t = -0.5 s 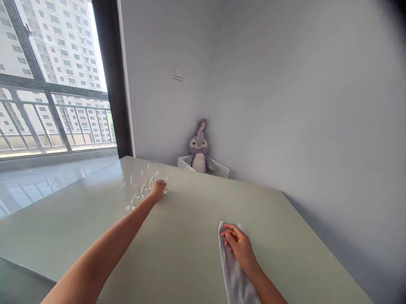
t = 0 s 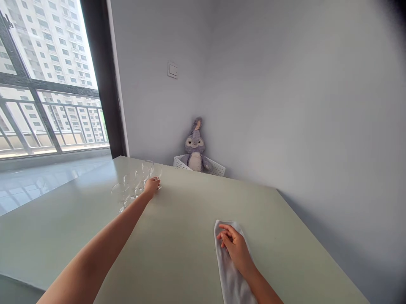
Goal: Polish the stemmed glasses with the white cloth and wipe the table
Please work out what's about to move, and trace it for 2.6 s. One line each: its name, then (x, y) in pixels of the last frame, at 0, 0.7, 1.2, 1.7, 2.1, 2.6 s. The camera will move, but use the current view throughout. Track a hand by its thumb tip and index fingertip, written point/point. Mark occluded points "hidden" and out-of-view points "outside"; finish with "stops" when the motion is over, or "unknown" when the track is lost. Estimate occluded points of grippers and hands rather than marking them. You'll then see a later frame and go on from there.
white cloth: (232, 267) (232, 267) (232, 267) (232, 267) (234, 268) (188, 237)
clear stemmed glass: (120, 199) (120, 199) (143, 196) (147, 185) stops
left hand: (160, 178)/(159, 178) (122, 210)/(108, 206) (150, 201)/(149, 201) (154, 192)/(152, 193) (148, 200)/(146, 192) (169, 214)/(171, 208)
right hand: (223, 233)/(218, 227) (223, 234)/(219, 227) (224, 233)/(220, 228) (225, 234)/(220, 229) (225, 258)/(221, 242) (174, 252)/(172, 226)

